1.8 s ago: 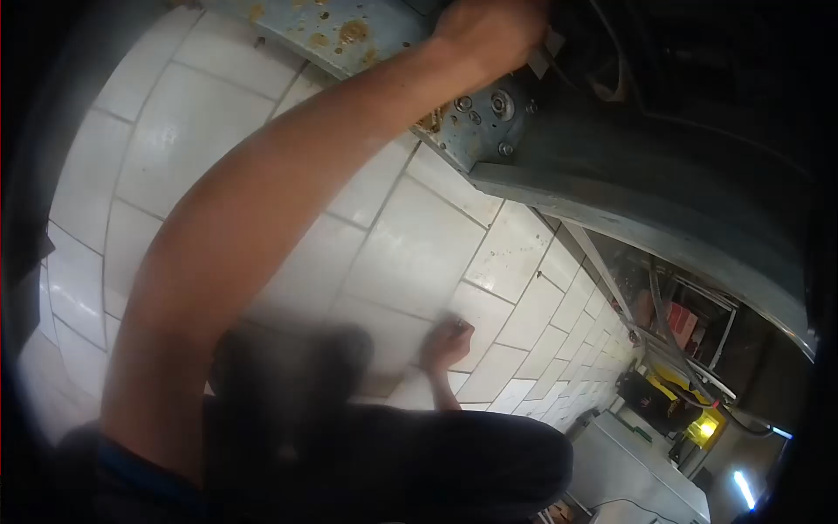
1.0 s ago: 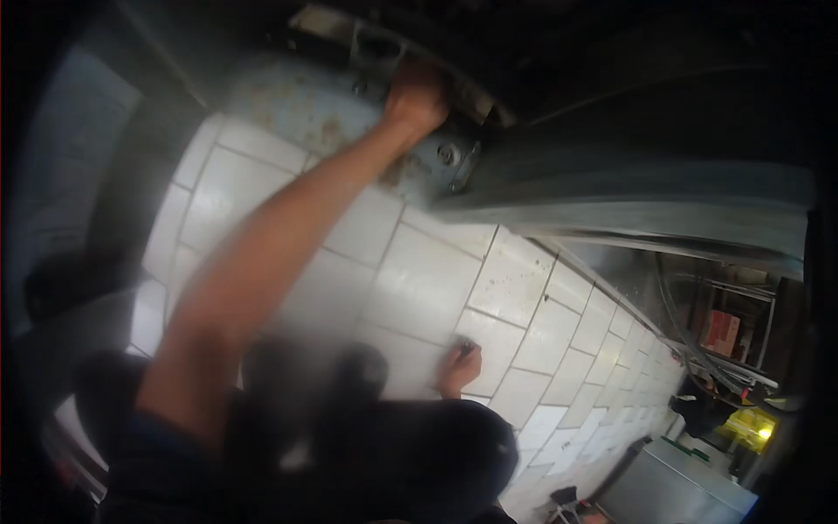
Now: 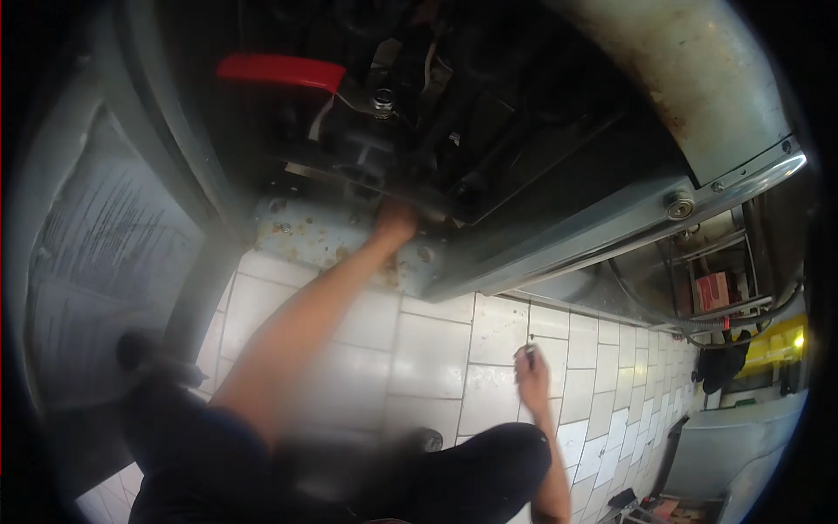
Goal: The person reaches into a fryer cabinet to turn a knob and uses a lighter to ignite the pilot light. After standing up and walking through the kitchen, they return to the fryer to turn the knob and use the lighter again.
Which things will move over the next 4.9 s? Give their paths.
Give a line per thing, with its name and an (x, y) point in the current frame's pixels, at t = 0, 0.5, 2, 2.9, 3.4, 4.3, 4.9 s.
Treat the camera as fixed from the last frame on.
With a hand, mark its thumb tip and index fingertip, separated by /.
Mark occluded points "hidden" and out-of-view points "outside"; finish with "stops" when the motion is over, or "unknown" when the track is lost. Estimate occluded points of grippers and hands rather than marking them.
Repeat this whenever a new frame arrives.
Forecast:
blue lighter: (529, 354) (476, 389) (437, 8) (548, 267) (492, 337) (429, 404) (419, 401)
left hand: (411, 199)/(413, 186) (424, 201)/(422, 185) (416, 199)/(417, 185) (414, 200)/(417, 189) (416, 196)/(413, 183) (414, 204)/(415, 200) (414, 207)/(413, 204)
right hand: (522, 354)/(521, 356) (461, 395)/(472, 387) (460, 19)/(422, 12) (595, 241)/(537, 274) (473, 367)/(476, 381) (413, 409)/(435, 411) (403, 407)/(427, 410)

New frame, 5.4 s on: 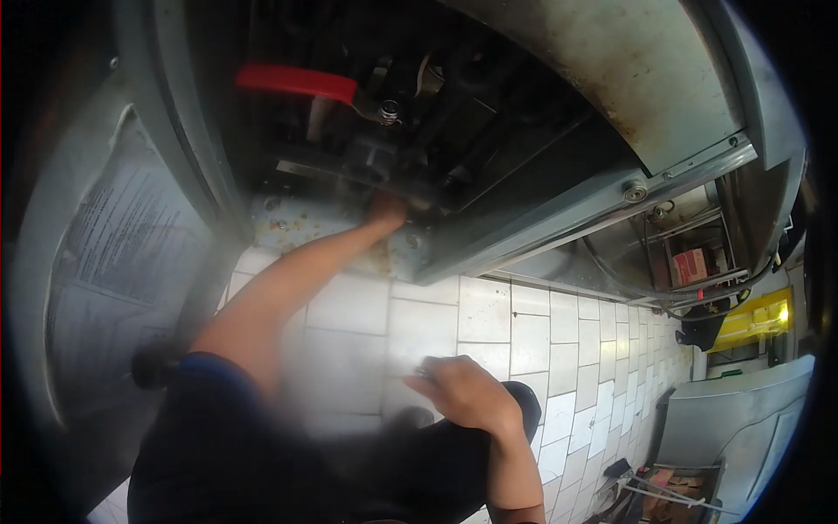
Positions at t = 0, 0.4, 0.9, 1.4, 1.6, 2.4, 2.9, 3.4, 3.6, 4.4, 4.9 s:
blue lighter: (424, 372) (417, 384) (417, 393) (440, 398) (438, 399) (437, 397) (437, 399) (436, 401) (436, 403) (435, 403) (451, 400)
left hand: (402, 190)/(402, 182) (406, 211)/(402, 203) (347, 184)/(371, 191) (363, 190)/(348, 197) (355, 187)/(371, 205) (363, 189)/(354, 198) (351, 186)/(360, 199) (364, 192)/(353, 199) (365, 192)/(352, 199) (356, 197)/(368, 211) (403, 193)/(400, 187)
right hand: (418, 381)/(437, 380) (413, 392)/(435, 392) (415, 403)/(435, 398) (431, 407)/(446, 401) (430, 410)/(444, 402) (427, 408)/(444, 400) (427, 411)/(444, 401) (428, 410)/(443, 403) (429, 414)/(443, 405) (429, 412)/(443, 406) (445, 411)/(465, 409)

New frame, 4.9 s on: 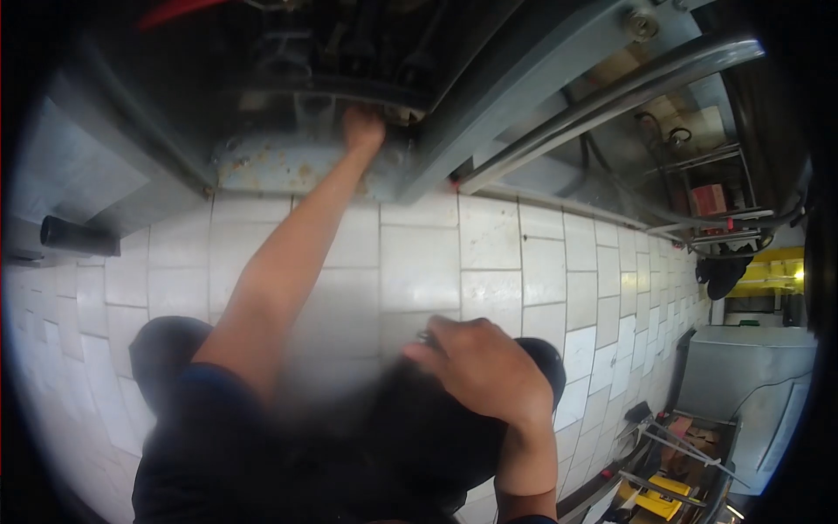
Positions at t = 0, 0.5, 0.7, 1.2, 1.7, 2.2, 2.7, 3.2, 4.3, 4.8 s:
blue lighter: (428, 339) (416, 320) (404, 279) outside outside outside (380, 186) (419, 303) (404, 304) (405, 305)
right hand: (419, 354)/(448, 351) (405, 329)/(432, 331) (395, 286)/(419, 286) outside outside outside (427, 263)/(444, 278) (400, 305)/(432, 311) (392, 310)/(413, 304) (393, 308)/(413, 305)

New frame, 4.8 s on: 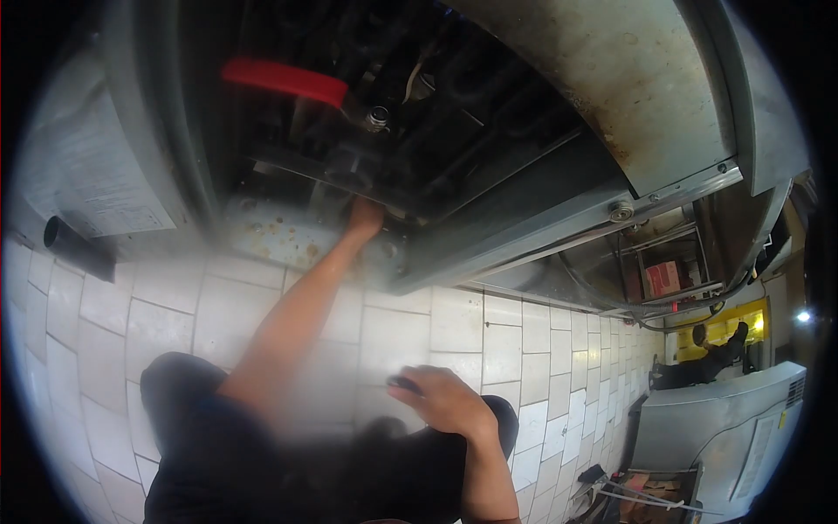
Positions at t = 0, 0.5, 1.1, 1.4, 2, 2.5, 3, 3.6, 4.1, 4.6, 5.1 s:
blue lighter: (406, 385) (406, 385) (407, 386) (406, 388) (540, 426) (440, 442) (382, 433) (356, 367) (374, 362) stops
right hand: (398, 388)/(410, 385) (397, 389)/(408, 385) (399, 389)/(408, 385) (401, 393)/(410, 388) (539, 437)/(541, 420) (449, 448)/(451, 431) (400, 445)/(401, 418) (341, 381)/(352, 360) (357, 372)/(369, 356) unknown

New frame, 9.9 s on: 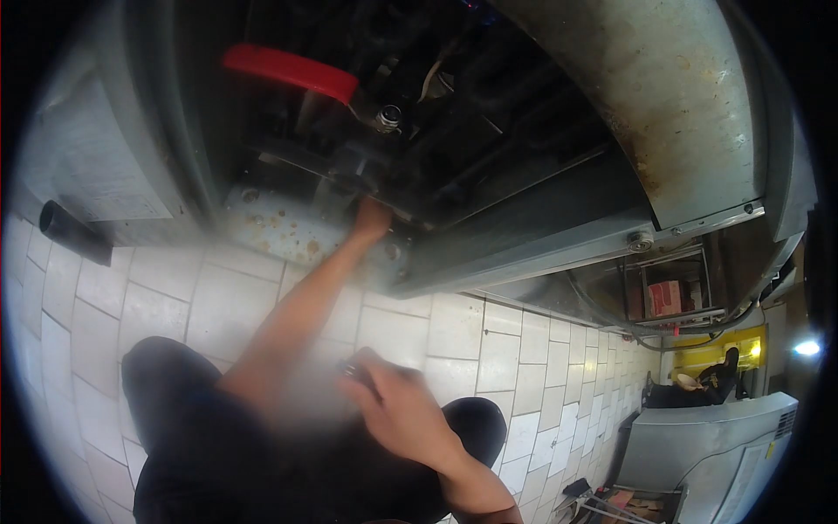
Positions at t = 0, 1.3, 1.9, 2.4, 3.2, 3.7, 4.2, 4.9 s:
blue lighter: (360, 376) (333, 398) (332, 396) (337, 395) stops
right hand: (346, 384)/(357, 369) (350, 407)/(358, 397) (352, 408)/(360, 397) (355, 407)/(359, 395) (347, 397)/(359, 386) stops

